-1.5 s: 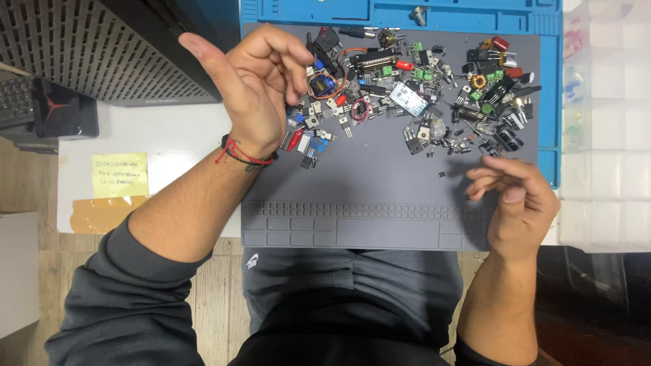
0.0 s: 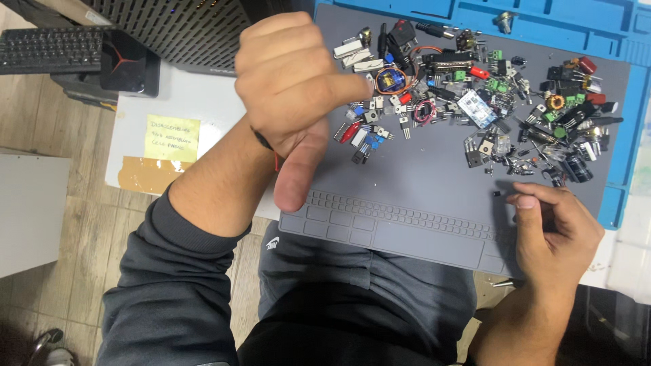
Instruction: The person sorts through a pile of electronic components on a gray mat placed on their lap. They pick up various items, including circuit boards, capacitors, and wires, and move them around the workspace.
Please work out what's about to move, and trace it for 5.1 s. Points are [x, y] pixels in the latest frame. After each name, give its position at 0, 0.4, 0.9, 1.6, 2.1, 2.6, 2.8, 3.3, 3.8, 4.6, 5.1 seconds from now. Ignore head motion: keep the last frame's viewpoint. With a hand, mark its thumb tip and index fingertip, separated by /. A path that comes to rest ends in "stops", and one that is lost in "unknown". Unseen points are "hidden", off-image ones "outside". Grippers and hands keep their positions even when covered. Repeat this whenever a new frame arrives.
left hand: [290, 213]/[366, 89] [296, 205]/[370, 89] [291, 101]/outside [309, 36]/[408, 72] [311, 40]/[402, 74] [311, 38]/[400, 76] [310, 37]/[399, 76] stops
right hand: [525, 192]/[520, 186] [522, 193]/[517, 186] [522, 191]/[517, 185] [592, 193]/[598, 179] [573, 180]/[619, 157] [566, 179]/[629, 157] [571, 181]/[640, 159] [635, 197]/[631, 235] outside/[625, 221] [638, 203]/[605, 205] [528, 162]/[529, 151]

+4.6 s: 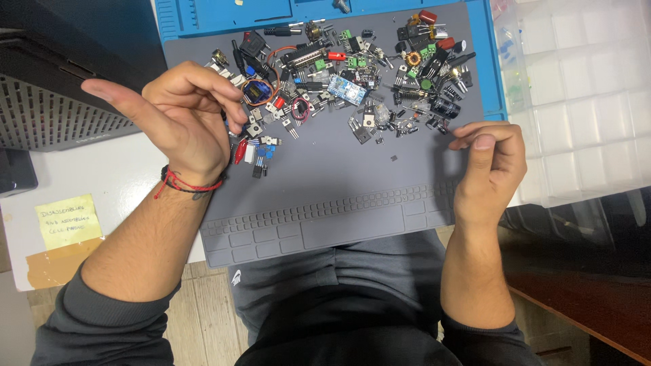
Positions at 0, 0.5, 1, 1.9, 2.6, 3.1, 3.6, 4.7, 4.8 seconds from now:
tiny component with wire leads: hidden hidden hidden [376, 107] [354, 141] [338, 164] [348, 175] hidden hidden
left hand: [102, 99]/[233, 98] [102, 102]/[237, 100] [97, 104]/[239, 98] [108, 103]/[244, 104] [339, 166]/[336, 139] [338, 163]/[330, 161] [343, 176]/[339, 172] [325, 143]/[319, 124] [325, 142]/[319, 122]
right hand: [485, 134]/[472, 143] [396, 128]/[393, 118] [382, 113]/[382, 107] [383, 99]/[387, 109] [353, 140]/[367, 148] [337, 165]/[345, 161] [343, 173]/[354, 172] [549, 134]/[558, 118] [501, 131]/[508, 107]

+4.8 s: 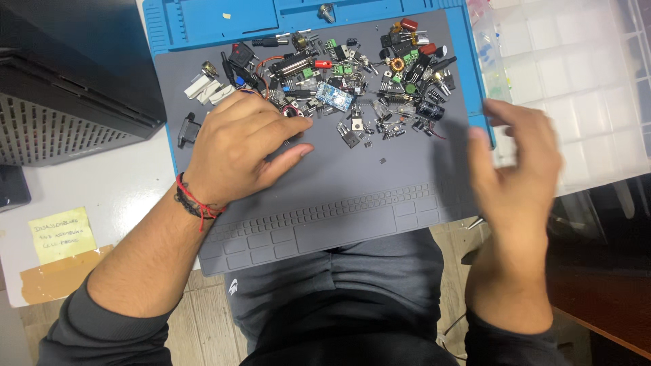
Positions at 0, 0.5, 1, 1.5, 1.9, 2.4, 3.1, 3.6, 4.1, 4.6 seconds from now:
left hand: [312, 144]/[305, 125] [311, 146]/[304, 129] [311, 146]/[306, 130] [305, 139]/[297, 122] [289, 111]/[277, 82] [293, 113]/[281, 88] [291, 112]/[282, 89] [294, 115]/[286, 90] [295, 116]/[285, 92] [294, 118]/[286, 97]
right hand: [480, 127]/[486, 104] [414, 103]/[432, 56] [448, 69]/[418, 48] [424, 65]/[427, 60] [413, 68]/[415, 60] [407, 67]/[410, 62] [448, 43]/[455, 31] [545, 62]/[544, 55] [438, 60]/[435, 42] [459, 56]/[446, 34]

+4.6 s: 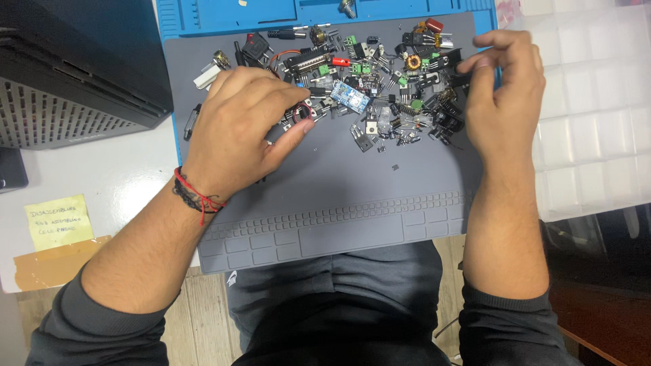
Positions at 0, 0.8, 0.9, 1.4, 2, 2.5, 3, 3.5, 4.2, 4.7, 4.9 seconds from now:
tiny component with wire leads: hidden hidden hidden hidden hidden hidden hidden [363, 62] [352, 74] [311, 111] [308, 111]
left hand: [310, 119]/[304, 97] [312, 124]/[305, 107] [313, 124]/[305, 107] [281, 97]/[280, 73] [256, 96]/[270, 60] [274, 101]/[282, 88] [233, 75]/[204, 9] [216, 68]/[220, 25] [297, 102]/[287, 72] [307, 118]/[297, 104] [303, 112]/[293, 110]
right hand: [488, 67]/[477, 42] [459, 69]/[455, 52] [467, 80]/[504, 42] [439, 72]/[455, 28] [377, 70]/[367, 57] [381, 64]/[378, 59] [372, 56]/[375, 49] [370, 64]/[371, 59] [361, 75]/[361, 69] [320, 108]/[326, 101] [314, 113]/[316, 96]

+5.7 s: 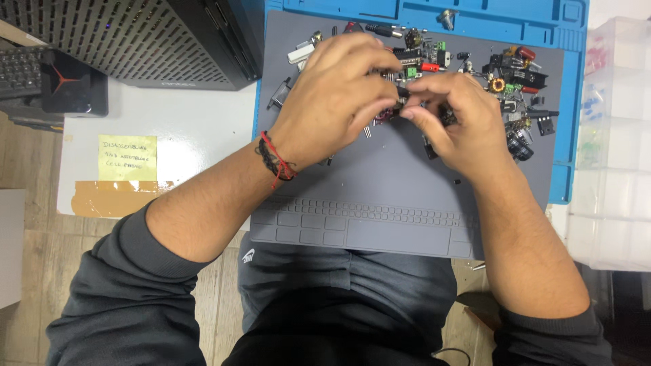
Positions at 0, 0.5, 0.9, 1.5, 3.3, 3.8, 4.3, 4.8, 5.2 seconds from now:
left hand: [394, 97]/[388, 98] [395, 101]/[392, 104] [393, 99]/[380, 105] [404, 111]/[399, 106] [227, 67]/outside [357, 149]/[388, 41] [387, 159]/[408, 103] [393, 159]/[409, 106] [395, 158]/[408, 107]
right hand: [403, 110]/[414, 90] [403, 109]/[411, 97] [400, 104]/[407, 108] [397, 113]/[408, 109] outside [500, 164]/[507, 141] [490, 173]/[491, 154] [528, 165]/[547, 140] [529, 162]/[534, 152]

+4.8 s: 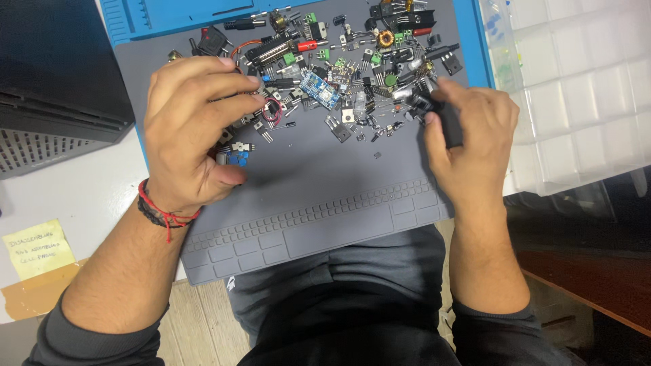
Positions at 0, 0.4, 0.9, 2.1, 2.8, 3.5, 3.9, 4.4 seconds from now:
large black cylindrical capacitor: [424, 102] [420, 100] [439, 95] [433, 103] hidden hidden [428, 104] [428, 104]
tiny component with wire leads: hidden hidden hidden hidden [377, 86] [349, 115] [313, 154] [312, 152]
left hand: [231, 183]/[260, 106] [235, 181]/[261, 107] [235, 181]/[261, 108] [233, 179]/[260, 109] [234, 180]/[260, 119] [298, 153]/[281, 114] [297, 144]/[299, 152] [305, 150]/[299, 157]
right hand: [433, 113]/[440, 82] [433, 111]/[434, 99] [444, 109]/[449, 78] [440, 104]/[445, 94] [385, 84]/[389, 84] [352, 113]/[359, 105] [319, 152]/[328, 143] [314, 151]/[327, 146]

